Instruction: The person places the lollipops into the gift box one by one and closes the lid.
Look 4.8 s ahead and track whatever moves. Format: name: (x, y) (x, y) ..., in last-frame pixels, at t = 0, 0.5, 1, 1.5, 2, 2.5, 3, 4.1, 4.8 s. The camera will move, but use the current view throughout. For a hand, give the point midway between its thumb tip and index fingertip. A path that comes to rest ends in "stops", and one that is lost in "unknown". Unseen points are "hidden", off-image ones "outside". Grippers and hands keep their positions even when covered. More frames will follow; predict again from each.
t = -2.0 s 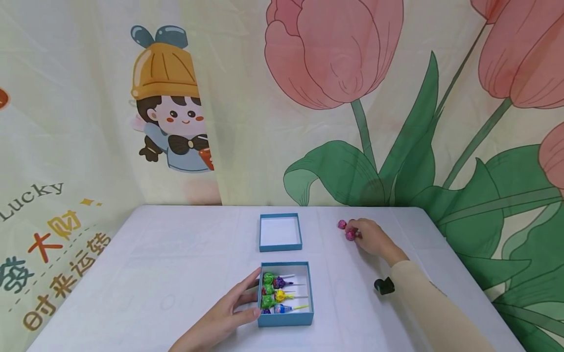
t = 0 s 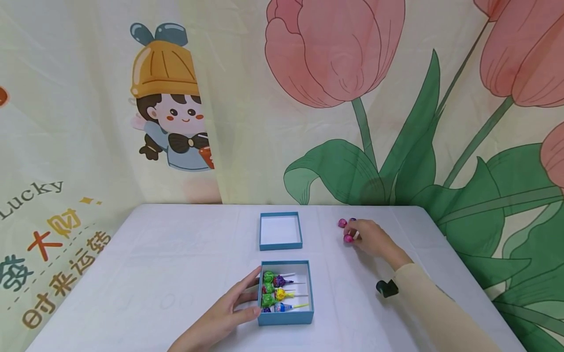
pink lollipop: (348, 238) (328, 240) (299, 250) (282, 268) (278, 277) (278, 283) stops
right hand: (332, 238) (311, 241) (285, 252) (268, 267) (263, 272) (263, 278) (264, 281) (286, 260) (322, 224)

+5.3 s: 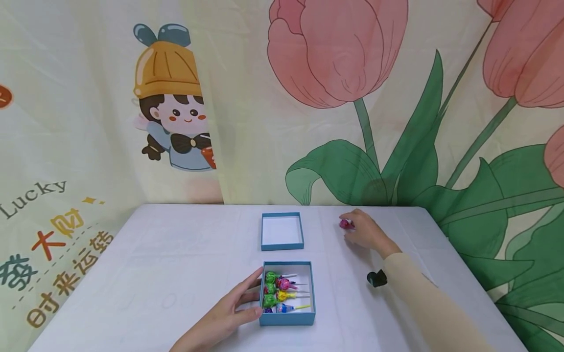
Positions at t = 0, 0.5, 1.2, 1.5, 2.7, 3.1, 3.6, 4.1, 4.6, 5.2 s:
pink lollipop: (344, 224) (344, 227) (344, 234) (339, 234) (286, 267) (284, 283) (283, 293) stops
right hand: (326, 225) (328, 228) (329, 234) (323, 234) (272, 267) (270, 282) (269, 292) stops

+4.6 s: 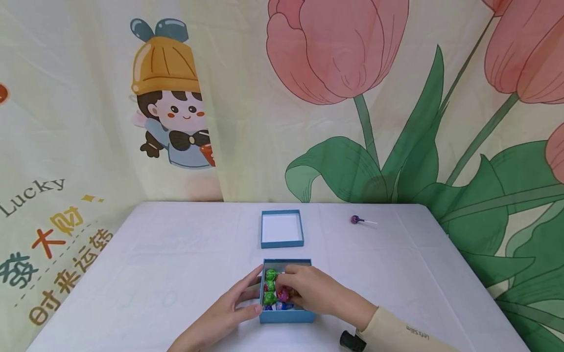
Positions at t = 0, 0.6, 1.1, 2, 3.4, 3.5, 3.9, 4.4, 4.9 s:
purple lollipop: (355, 219) (355, 219) (355, 219) (355, 219) (357, 223) (356, 225) (346, 230) (317, 248) (291, 279)
right hand: (269, 294) (271, 292) (288, 262) (334, 219) (342, 223) (341, 224) (330, 230) (302, 250) (277, 278)

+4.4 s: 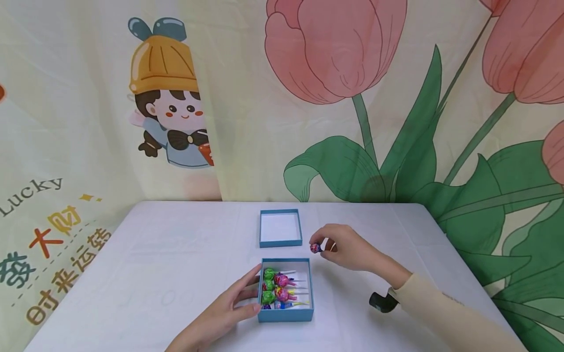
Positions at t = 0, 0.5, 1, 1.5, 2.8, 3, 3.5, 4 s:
purple lollipop: (316, 247) (289, 278) (285, 293) (284, 300) (280, 305) stops
right hand: (300, 249) (275, 277) (269, 292) (269, 299) (268, 302) (269, 301) (280, 273) (295, 227)

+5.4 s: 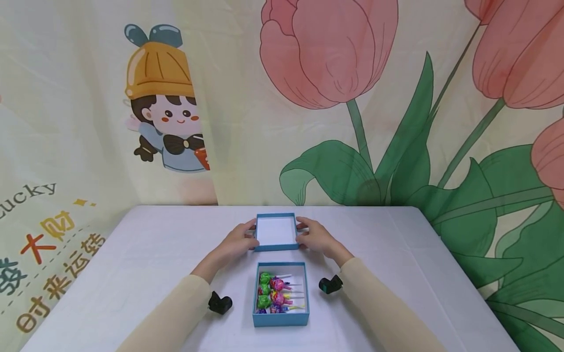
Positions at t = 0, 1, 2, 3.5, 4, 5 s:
blue gift box lid: (276, 232) (281, 227) (287, 230) stops
left hand: (245, 227) (249, 227) (253, 223) (255, 225) stops
right hand: (281, 227) (287, 224) (294, 221) stops

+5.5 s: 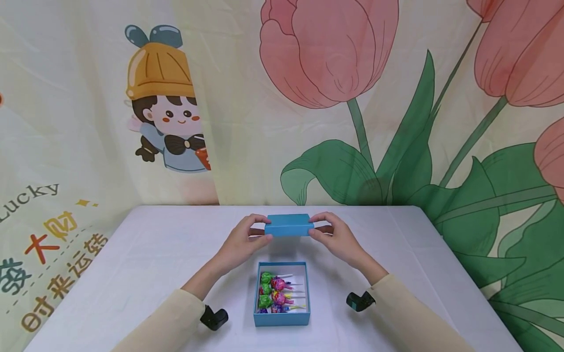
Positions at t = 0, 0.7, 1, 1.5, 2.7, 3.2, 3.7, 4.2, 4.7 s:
blue gift box lid: (288, 225) (288, 224) (288, 226) (286, 232) (285, 240) (284, 254) (285, 268) (284, 278) (283, 285)
left hand: (258, 227) (257, 225) (256, 226) (253, 232) (250, 241) (248, 252) (245, 265) (244, 275) (243, 281)
right hand: (294, 225) (294, 226) (294, 227) (294, 232) (294, 242) (296, 254) (294, 268) (294, 277) (293, 283)

